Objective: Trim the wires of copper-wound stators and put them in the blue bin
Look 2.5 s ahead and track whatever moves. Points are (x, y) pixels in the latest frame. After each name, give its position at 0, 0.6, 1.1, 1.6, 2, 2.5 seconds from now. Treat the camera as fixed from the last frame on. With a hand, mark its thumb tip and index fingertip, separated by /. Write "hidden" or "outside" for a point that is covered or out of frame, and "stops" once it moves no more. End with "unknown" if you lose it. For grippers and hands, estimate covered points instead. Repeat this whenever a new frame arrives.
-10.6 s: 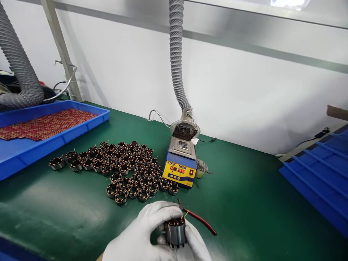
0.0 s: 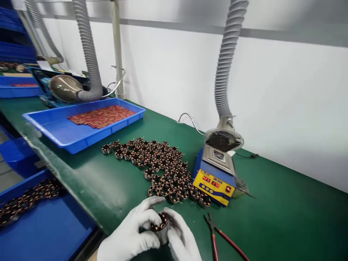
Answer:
copper-wound stator: (161, 228) outside (202, 246) (205, 249) (208, 250) (209, 252)
left hand: (157, 234)/(157, 229) outside/(195, 250) (198, 247)/(204, 238) outside/(213, 240) (202, 244)/(210, 237) (198, 231)/(204, 218)
right hand: (173, 226)/(168, 210) (242, 243)/(237, 251) (208, 255)/(191, 222) (217, 254)/(199, 224) outside/(199, 223) outside/(199, 226)

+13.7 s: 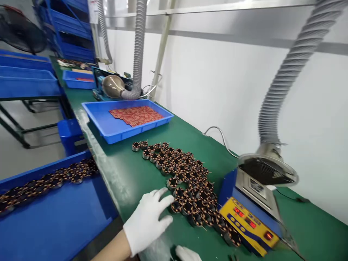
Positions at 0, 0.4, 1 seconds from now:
left hand: (164, 216)/(171, 198) outside/(196, 259) outside

